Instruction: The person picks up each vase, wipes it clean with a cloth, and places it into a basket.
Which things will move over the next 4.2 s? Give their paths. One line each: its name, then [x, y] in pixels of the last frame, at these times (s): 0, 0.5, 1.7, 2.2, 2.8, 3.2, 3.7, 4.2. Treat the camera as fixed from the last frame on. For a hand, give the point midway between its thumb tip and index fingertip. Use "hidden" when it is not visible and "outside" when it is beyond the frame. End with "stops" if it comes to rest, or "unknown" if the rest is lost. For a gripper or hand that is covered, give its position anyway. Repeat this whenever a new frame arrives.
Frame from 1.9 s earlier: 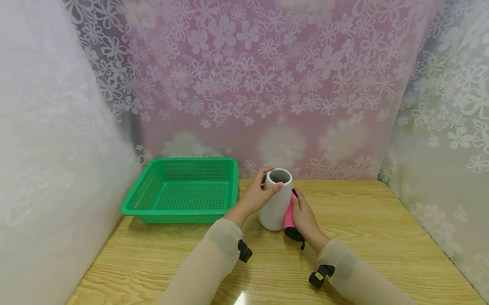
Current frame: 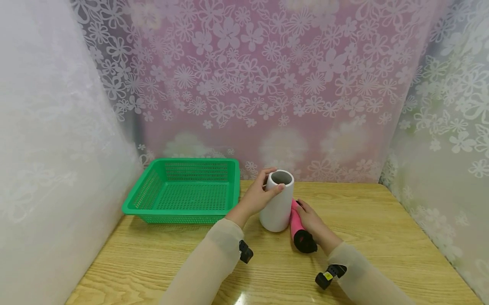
pink cloth with black trim: [299, 227] [303, 222] [305, 199] [301, 190] [298, 185] [292, 184] [292, 187] [292, 188]
right hand: [302, 202] [307, 198] [315, 172] [314, 170] [308, 170] [300, 172] stops

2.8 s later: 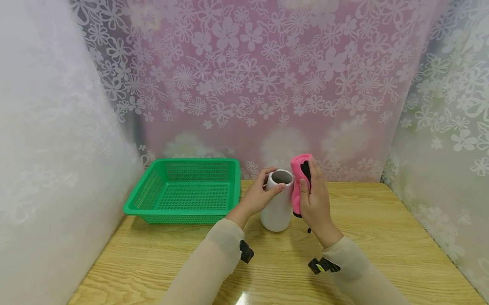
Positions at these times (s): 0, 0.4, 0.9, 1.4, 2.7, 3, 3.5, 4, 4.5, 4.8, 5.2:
pink cloth with black trim: [299, 185] [292, 184] [292, 186] [293, 188] [294, 194] [294, 203] [293, 213] [293, 219] [293, 224] stops
right hand: [309, 169] [300, 171] [302, 171] [303, 171] [306, 174] [305, 181] [303, 187] [302, 193] [301, 198] [300, 200] unknown

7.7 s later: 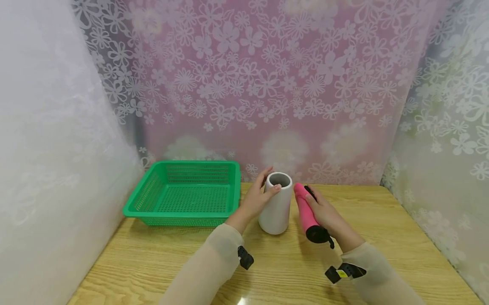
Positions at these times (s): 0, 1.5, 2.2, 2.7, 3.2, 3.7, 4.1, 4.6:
pink cloth with black trim: [308, 214] [305, 206] [303, 202] [299, 199] [294, 195] [289, 194] [288, 197] [289, 199]
right hand: [311, 188] [313, 179] [312, 178] [309, 178] [304, 177] stops

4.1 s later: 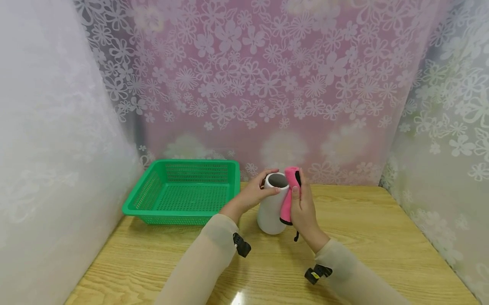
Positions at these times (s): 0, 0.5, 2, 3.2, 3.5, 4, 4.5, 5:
pink cloth with black trim: [289, 197] [290, 199] [288, 221] [294, 227] [298, 228] [301, 221] [304, 210] [302, 203]
right hand: [301, 177] [302, 178] [299, 197] [296, 202] [297, 203] [302, 196] [307, 184] [308, 176]

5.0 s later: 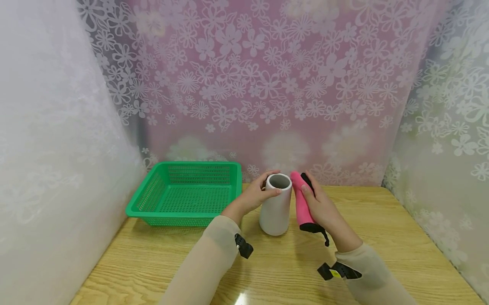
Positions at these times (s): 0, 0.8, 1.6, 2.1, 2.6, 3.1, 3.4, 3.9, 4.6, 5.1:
pink cloth with black trim: [303, 203] [297, 191] [292, 195] [292, 198] [291, 205] [290, 216] [290, 221] [292, 228] [294, 230] [299, 226]
right hand: [309, 176] [307, 170] [302, 176] [304, 179] [303, 182] [301, 191] [300, 196] [299, 202] [299, 205] unknown

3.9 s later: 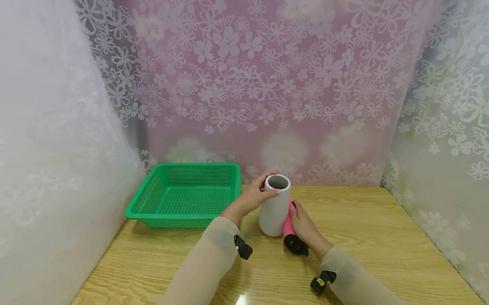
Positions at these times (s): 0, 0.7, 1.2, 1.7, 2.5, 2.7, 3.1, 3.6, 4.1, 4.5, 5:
pink cloth with black trim: [291, 229] [293, 231] [298, 227] [303, 222] [304, 204] [303, 199] [299, 194] [293, 194] [290, 196] [289, 197] [290, 203]

